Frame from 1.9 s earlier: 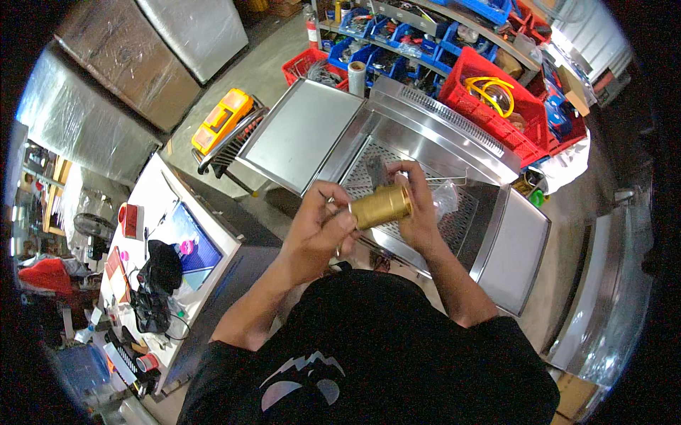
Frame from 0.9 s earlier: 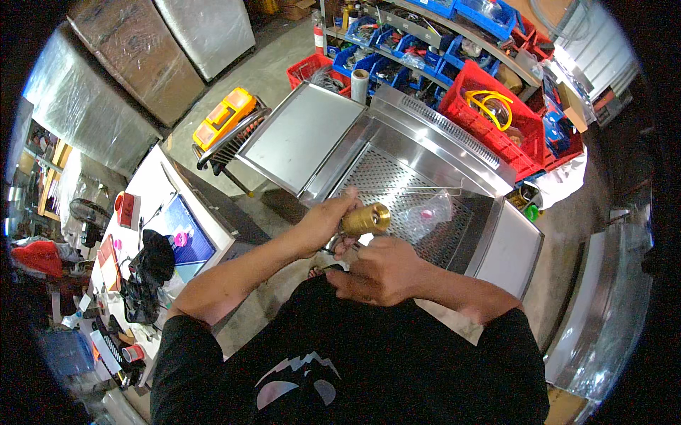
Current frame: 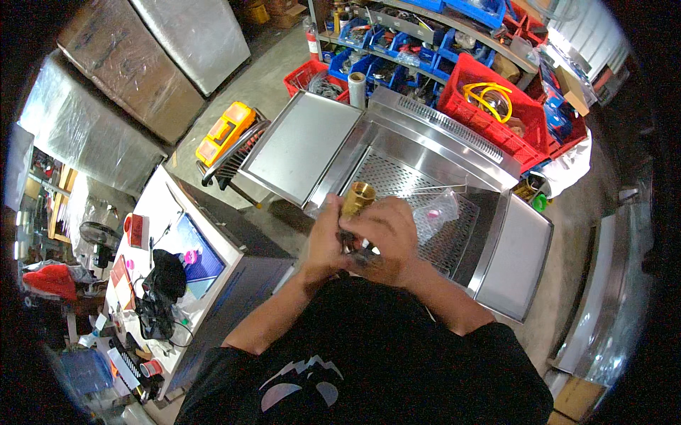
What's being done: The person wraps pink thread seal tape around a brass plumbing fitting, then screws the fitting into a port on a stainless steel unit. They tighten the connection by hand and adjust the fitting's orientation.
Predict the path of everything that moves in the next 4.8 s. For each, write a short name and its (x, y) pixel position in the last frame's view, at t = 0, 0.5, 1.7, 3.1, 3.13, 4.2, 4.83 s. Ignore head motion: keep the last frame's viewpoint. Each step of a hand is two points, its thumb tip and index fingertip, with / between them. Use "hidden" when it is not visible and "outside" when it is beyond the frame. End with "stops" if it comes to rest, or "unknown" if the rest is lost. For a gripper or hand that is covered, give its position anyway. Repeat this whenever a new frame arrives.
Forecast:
brass valve with lever handle and steel elbow: (358, 202) (373, 221) (364, 260) (367, 230) (369, 230) (364, 212) (370, 219)
left hand: (333, 202)/(354, 210) (358, 219)/(376, 245) (365, 259)/(368, 256) (364, 264)/(357, 237) (364, 265)/(356, 236) (355, 250)/(363, 243) (357, 257)/(348, 217)
right hand: (339, 262)/(342, 226) (357, 247)/(362, 205) (359, 246)/(356, 236) (349, 231)/(369, 219) (350, 231)/(370, 219) (355, 213)/(343, 216) (372, 208)/(354, 222)

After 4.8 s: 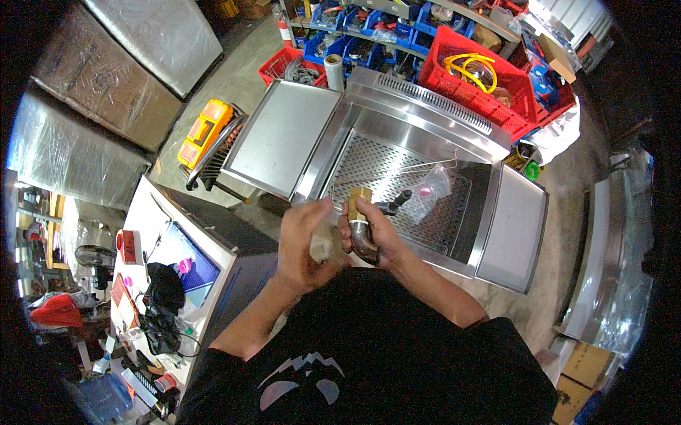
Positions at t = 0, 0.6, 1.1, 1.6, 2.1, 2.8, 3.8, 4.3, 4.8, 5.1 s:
brass valve with lever handle and steel elbow: (360, 207) (363, 211) (343, 192) (361, 195) (368, 185) (354, 192) (323, 193) (331, 221) (353, 247) (402, 287)
left hand: (349, 251)/(335, 211) (355, 237)/(354, 233) (333, 220)/(315, 199) (349, 215)/(329, 192) (364, 210)/(347, 208) (363, 214)/(340, 204) (326, 209)/(336, 197) (343, 243)/(326, 189) (351, 262)/(366, 227) (357, 269)/(371, 244)
right hand: (360, 196)/(343, 212) (366, 205)/(342, 215) (390, 181)/(355, 206) (380, 174)/(354, 203) (387, 173)/(373, 169) (375, 168)/(355, 179) (374, 199)/(362, 211) (348, 254)/(341, 251) (362, 274)/(356, 256) (398, 314)/(396, 293)

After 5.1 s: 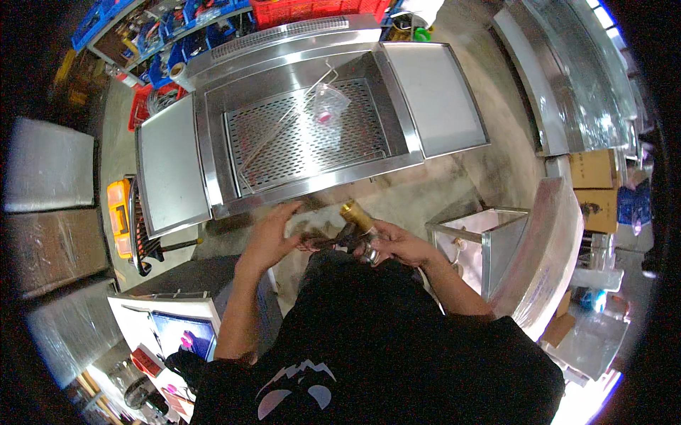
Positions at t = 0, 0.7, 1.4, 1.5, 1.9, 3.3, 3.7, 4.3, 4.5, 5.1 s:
brass valve with lever handle and steel elbow: (358, 219) (397, 221) (356, 218) (330, 229) (334, 248) (390, 246) (361, 217) (358, 201) (359, 201) (368, 209)
pink spool of thread seal tape: (187, 340) (187, 340) (187, 340) (187, 340) (190, 335) (349, 151) (350, 150) (363, 170) (367, 175) (376, 188)
left hand: (302, 234)/(297, 202) (350, 234)/(342, 221) outside (230, 370)/(219, 360) (193, 346)/(186, 339) (355, 163)/(351, 154) (354, 160)/(350, 153) (358, 156)/(356, 150) (366, 158)/(362, 156) (371, 193)/(370, 189)
right hand: (372, 247)/(358, 227) (402, 239)/(405, 226) (354, 235)/(351, 220) (332, 251)/(324, 237) (332, 270)/(326, 258) (384, 255)/(387, 247) (355, 223)/(359, 224) (356, 210)/(364, 205) (357, 208)/(364, 203) (379, 195)/(382, 183)

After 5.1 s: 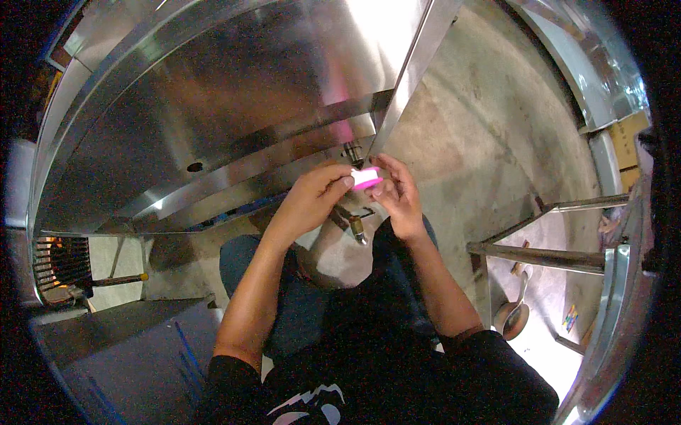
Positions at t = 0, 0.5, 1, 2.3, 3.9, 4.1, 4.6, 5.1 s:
pink spool of thread seal tape: (366, 177) (373, 172) (382, 172) (371, 150) (353, 193) (338, 182) (329, 171) (328, 171)
left hand: (350, 184)/(349, 176) (353, 170)/(355, 161) (355, 168)/(351, 168) (343, 158)/(342, 156) (356, 197)/(350, 185) (348, 177)/(336, 179) (342, 158)/(332, 168) (339, 158)/(332, 167)
right hand: (374, 192)/(380, 162) (376, 179)/(373, 162) (382, 178)/(381, 160) (376, 164)/(374, 154) (370, 170)/(362, 175) (365, 163)/(363, 165) (365, 150)/(369, 150) (366, 150)/(369, 151)

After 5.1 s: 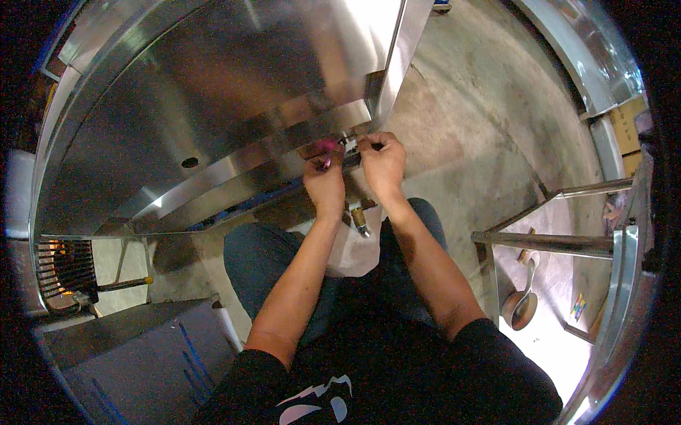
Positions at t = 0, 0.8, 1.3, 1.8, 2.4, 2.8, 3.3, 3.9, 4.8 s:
pink spool of thread seal tape: (325, 160) (351, 159) (379, 146) (383, 135) (382, 133) (378, 132) (354, 140) (316, 151) (362, 154)
left hand: (336, 148)/(330, 158) (340, 148)/(342, 147) (340, 148)/(343, 155) (342, 148)/(344, 154) (346, 150)/(348, 155) (351, 159)/(345, 155) (351, 152)/(342, 125) (324, 174)/(329, 153) (356, 164)/(354, 157)
right hand: (363, 139)/(367, 140) (356, 160)/(350, 158) (376, 148)/(373, 144) (380, 139)/(377, 138) (381, 135)/(381, 137) (378, 133)/(379, 137) (359, 144)/(370, 141) (351, 164)/(367, 139) (359, 159)/(356, 156)

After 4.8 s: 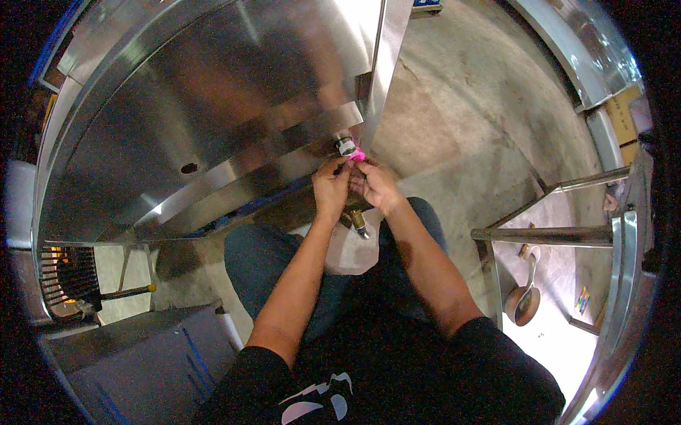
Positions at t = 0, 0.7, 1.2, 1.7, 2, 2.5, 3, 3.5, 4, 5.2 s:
pink spool of thread seal tape: (358, 156) (387, 135) (354, 138) (312, 146) (296, 163) (347, 164) (360, 162) (390, 143) (396, 131) (300, 154)
left hand: (351, 166)/(349, 159) (345, 164)/(339, 160) (345, 160)/(335, 141) (311, 170)/(317, 141) (307, 184)/(306, 162) (340, 179)/(346, 161) (350, 170)/(351, 156) (350, 169)/(344, 158) (339, 166)/(335, 157) (301, 177)/(304, 156)
right hand: (355, 160)/(352, 159) (385, 136)/(381, 132) (361, 141)/(364, 130) (351, 159)/(354, 131) (356, 162)/(351, 133) (365, 166)/(368, 157) (358, 163)/(354, 163) (387, 144)/(383, 142) (392, 132)/(391, 128) (334, 172)/(343, 143)

